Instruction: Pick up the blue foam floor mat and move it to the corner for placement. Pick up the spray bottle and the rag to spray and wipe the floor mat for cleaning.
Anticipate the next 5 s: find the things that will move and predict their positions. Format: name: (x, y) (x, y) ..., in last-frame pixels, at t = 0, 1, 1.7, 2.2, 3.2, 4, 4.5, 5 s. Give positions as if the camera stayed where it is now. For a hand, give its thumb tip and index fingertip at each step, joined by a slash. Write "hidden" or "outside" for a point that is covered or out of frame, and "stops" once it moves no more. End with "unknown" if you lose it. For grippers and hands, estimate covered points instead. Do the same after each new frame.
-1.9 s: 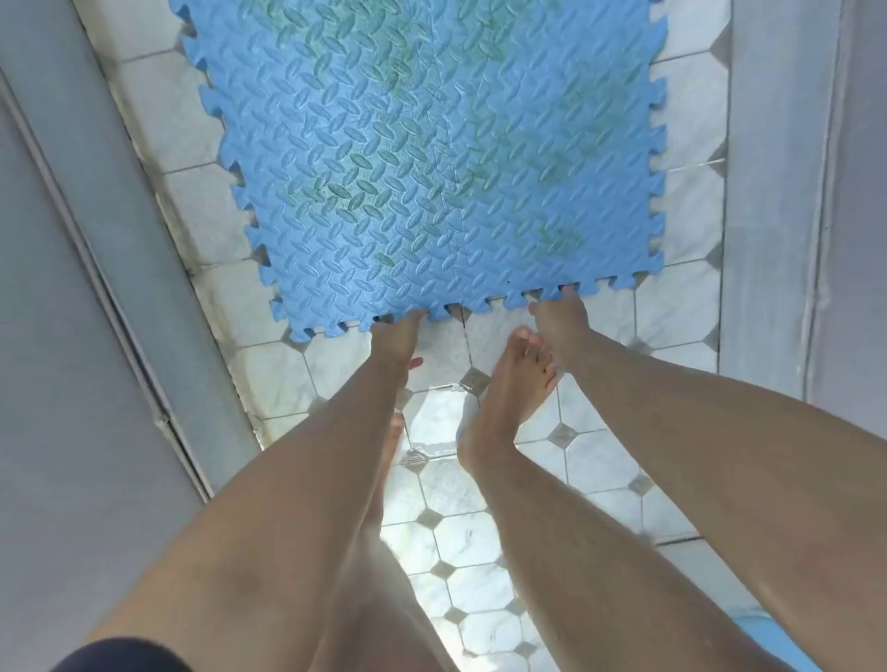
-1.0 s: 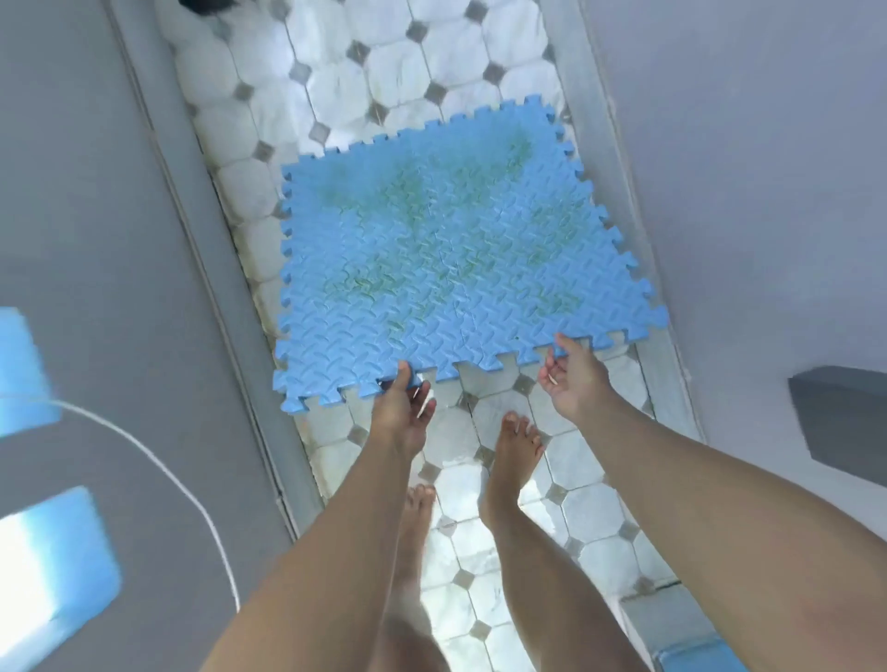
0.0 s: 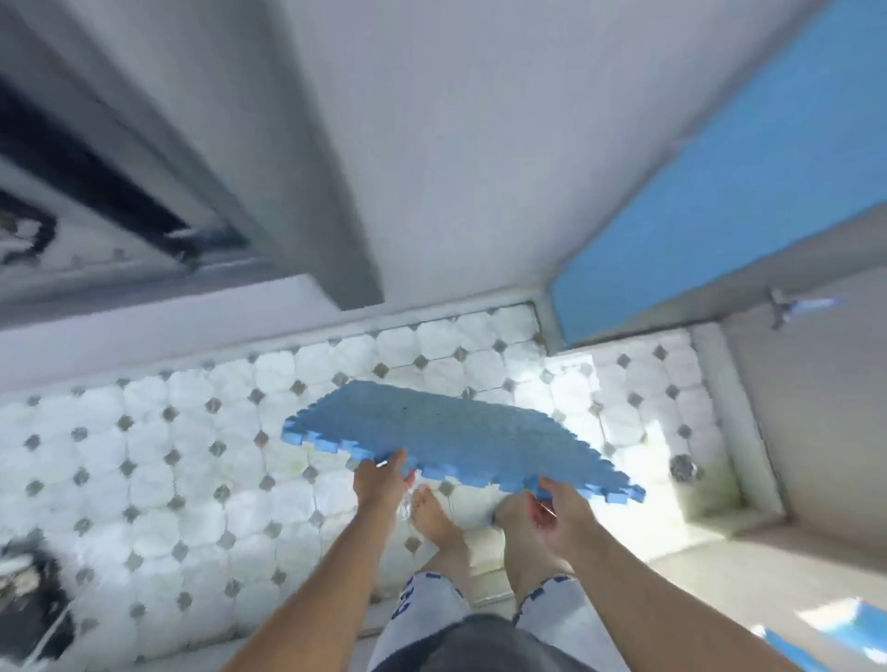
blue foam floor mat: (457, 436) (645, 435) (677, 424) (658, 430) (625, 437) stops
pink spray bottle: hidden outside hidden hidden outside (819, 375) (565, 385) (534, 385)
dark gray and yellow rag: hidden outside hidden hidden outside outside (686, 460) (676, 433)
left hand: (405, 453)/(399, 458) (773, 412)/(756, 407) (761, 402)/(751, 392) (732, 421)/(705, 416) outside outside (632, 402)/(628, 391) (598, 401)/(585, 391)
right hand: (531, 482)/(533, 488) (853, 550)/(842, 555) (810, 510)/(794, 517) (771, 518)/(748, 521) outside outside (704, 464)/(706, 456) (692, 429)/(689, 426)

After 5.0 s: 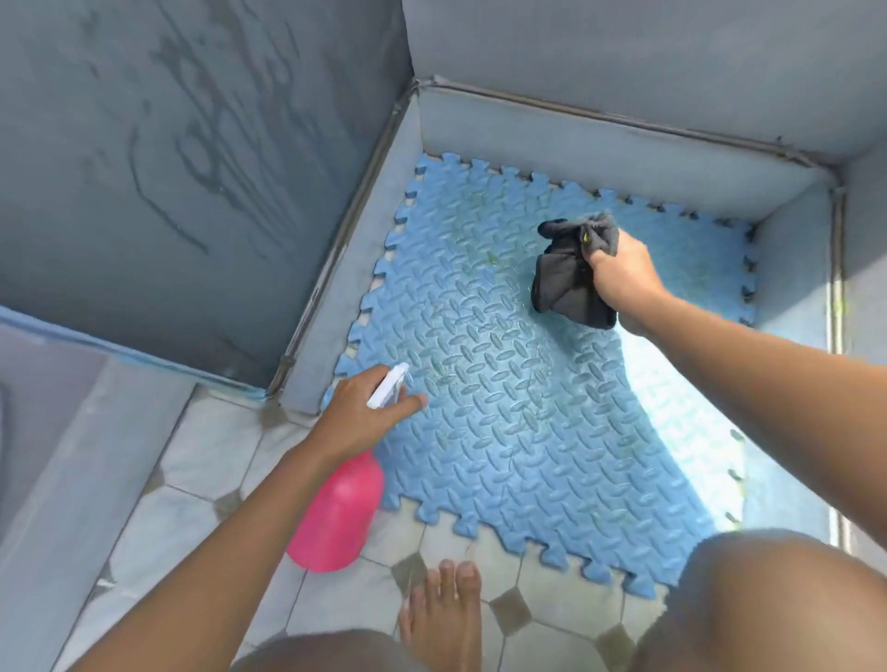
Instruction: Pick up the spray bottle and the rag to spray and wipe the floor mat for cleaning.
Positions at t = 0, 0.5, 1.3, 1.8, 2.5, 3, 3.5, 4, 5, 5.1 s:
pink spray bottle: (344, 485) (355, 501) (373, 500) (355, 506) (330, 521) (325, 487) (344, 490) (349, 509) (301, 531) (294, 529)
dark gray and yellow rag: (575, 272) (584, 288) (606, 292) (594, 296) (595, 299) (579, 297) (577, 295) (580, 297) (446, 269) (415, 279)
left hand: (424, 395)/(395, 404) (441, 407)/(411, 437) (457, 409)/(423, 421) (398, 379)/(380, 421) (408, 434)/(370, 461) (374, 378)/(361, 407) (425, 402)/(387, 429) (441, 446)/(410, 453) (392, 447)/(357, 475) (371, 431)/(339, 463)
right hand: (583, 238)/(573, 239) (590, 261)/(579, 261) (614, 268)/(602, 264) (602, 275)/(589, 271) (604, 278)/(587, 272) (583, 274)/(567, 269) (580, 272)/(566, 268) (584, 277)/(570, 273) (445, 265)/(448, 281) (415, 296)/(420, 302)

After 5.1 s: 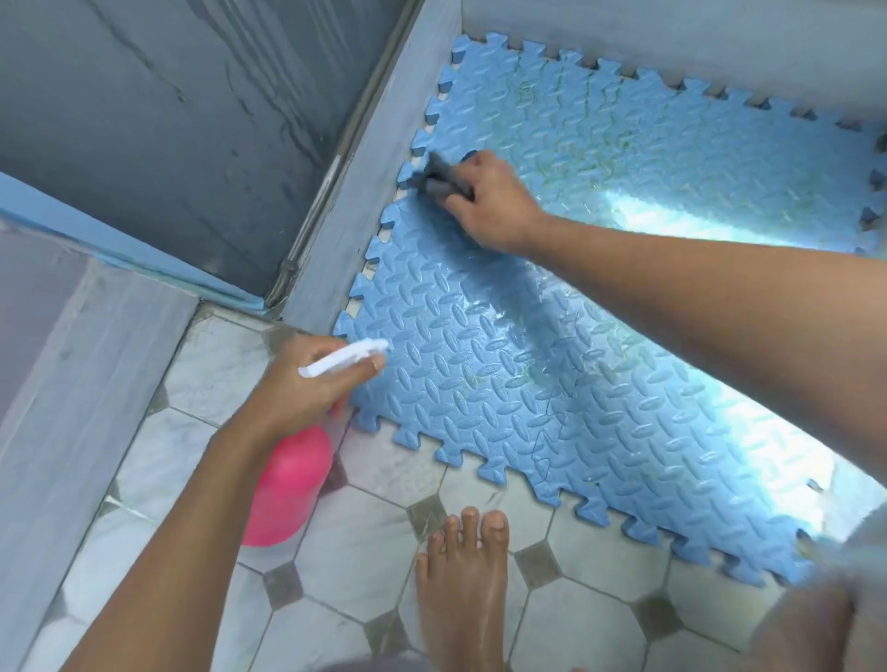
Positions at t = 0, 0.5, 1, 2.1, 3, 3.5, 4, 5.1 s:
pink spray bottle: (294, 460) (296, 429) (327, 422) (463, 345) (460, 373) (467, 372) (477, 350) (573, 256)
dark gray and yellow rag: (446, 180) (472, 349) (516, 440) (804, 259) (588, 366) (791, 306) (736, 317) (818, 245)
left hand: (387, 356)/(349, 391) (356, 311)/(360, 310) (418, 313)/(411, 320) (637, 340)/(572, 351) (621, 327)/(555, 322) (620, 326)/(560, 327) (633, 278)/(568, 286) (724, 157)/(652, 175)
right hand: (445, 202)/(451, 212) (503, 352)/(474, 349) (553, 433)/(523, 445) (798, 291)/(824, 256) (610, 412)/(576, 373) (794, 346)/(781, 316) (755, 351)/(754, 323) (825, 248)/(856, 229)

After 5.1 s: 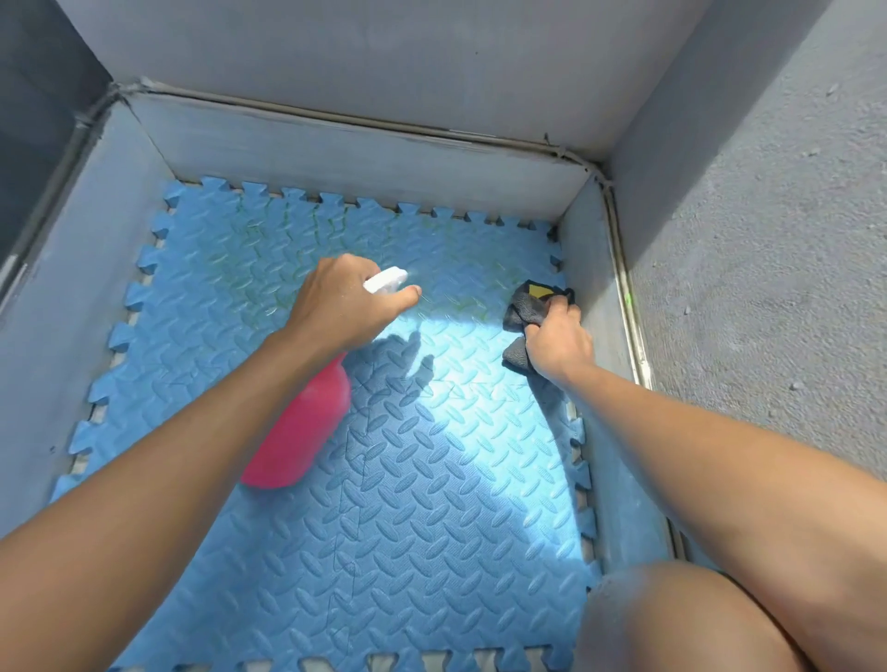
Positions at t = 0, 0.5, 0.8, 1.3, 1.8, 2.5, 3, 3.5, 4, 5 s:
pink spray bottle: (308, 402) (304, 402) (294, 426) (275, 444) (273, 437) (268, 441) (186, 493) (128, 475) (129, 504) (173, 483)
dark gray and yellow rag: (534, 321) (534, 321) (535, 320) (535, 319) (427, 290) (376, 242) (461, 233) (466, 258) stops
left hand: (415, 286)/(365, 308) (411, 283)/(359, 309) (408, 312)/(363, 340) (371, 304)/(327, 340) (372, 295)/(330, 330) (350, 292)/(318, 322) (275, 329)/(233, 372) (195, 295)/(158, 357) (245, 341)/(173, 379) (268, 314)/(208, 370)
right hand: (537, 325)/(553, 304) (535, 324)/(551, 305) (535, 324)/(552, 305) (534, 325)/(551, 305) (418, 322)/(414, 288) (378, 266)/(357, 240) (478, 262)/(473, 225) (469, 309)/(468, 251) (474, 297)/(469, 251) (474, 301)/(470, 251)

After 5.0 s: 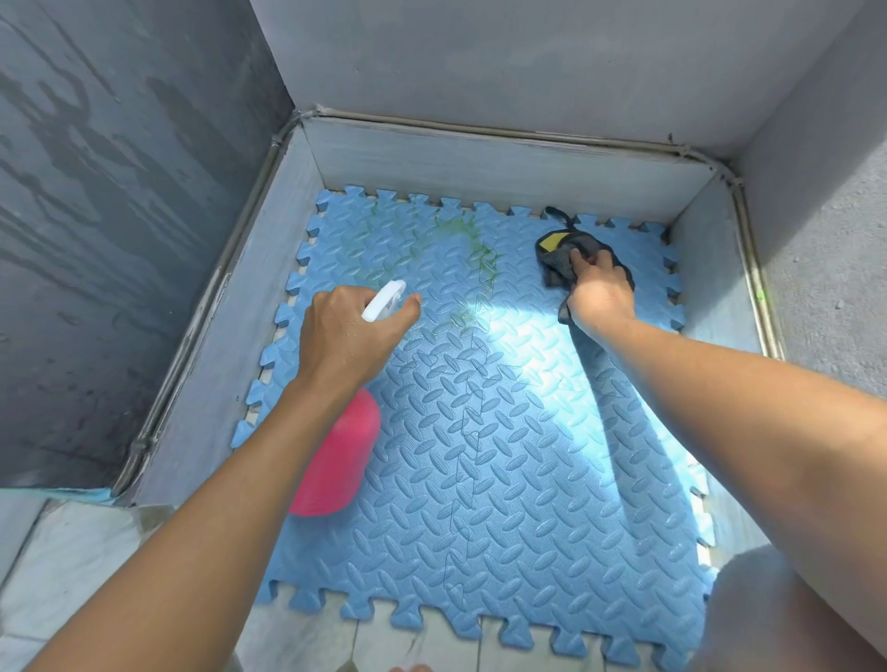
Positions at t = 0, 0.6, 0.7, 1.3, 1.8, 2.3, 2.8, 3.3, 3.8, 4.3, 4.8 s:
pink spray bottle: (340, 427) (307, 445) (308, 448) (317, 457) (287, 400) (268, 376) (268, 383) (271, 383) (274, 384) (266, 383) (273, 377)
dark gray and yellow rag: (577, 260) (575, 260) (575, 260) (576, 260) (545, 279) (376, 214) (548, 232) (441, 387) (454, 299) (339, 283) (465, 225)
left hand: (417, 293)/(368, 337) (399, 324)/(344, 350) (402, 328)/(345, 355) (386, 322)/(347, 355) (316, 261)/(284, 309) (280, 248)/(261, 287) (276, 257)/(267, 287) (279, 257)/(263, 288) (284, 256)/(272, 284) (265, 259)/(253, 292) (289, 252)/(271, 282)
right hand: (581, 299)/(579, 250) (583, 296)/(579, 250) (582, 297)/(579, 250) (576, 305)/(578, 252) (546, 313)/(544, 270) (373, 229)/(372, 214) (554, 258)/(542, 237) (451, 376)/(427, 364) (459, 335)/(457, 294) (332, 329)/(322, 302) (452, 249)/(454, 225)

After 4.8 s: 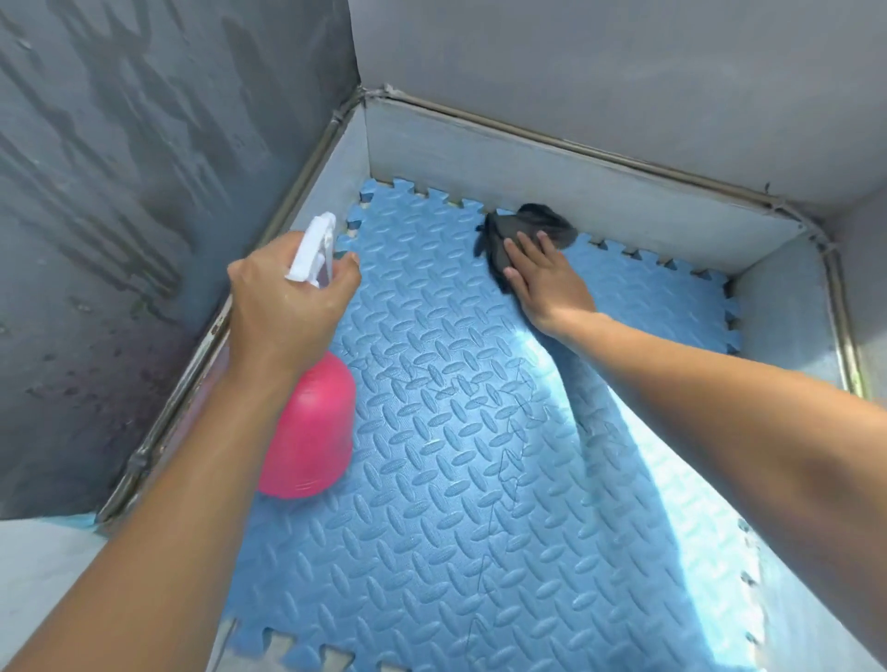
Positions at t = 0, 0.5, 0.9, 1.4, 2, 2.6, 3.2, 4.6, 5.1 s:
pink spray bottle: (308, 395) (313, 409) (333, 412) (397, 419) (229, 578) (154, 633) outside hidden hidden
dark gray and yellow rag: (524, 242) (378, 272) (661, 272) (553, 351) (578, 255) (353, 451) (314, 362) (308, 400) outside
left hand: (348, 251)/(321, 282) (336, 265)/(325, 282) (364, 268)/(348, 289) (476, 316)/(450, 320) (336, 388)/(291, 415) (255, 407)/(224, 453) (117, 495)/(123, 522) unknown
right hand: (507, 267)/(510, 240) (385, 325)/(367, 300) (640, 297)/(646, 275) (584, 398)/(560, 369) (552, 274)/(553, 252) (410, 467)/(374, 465) (314, 422)/(295, 394) (335, 401)/(313, 407) outside

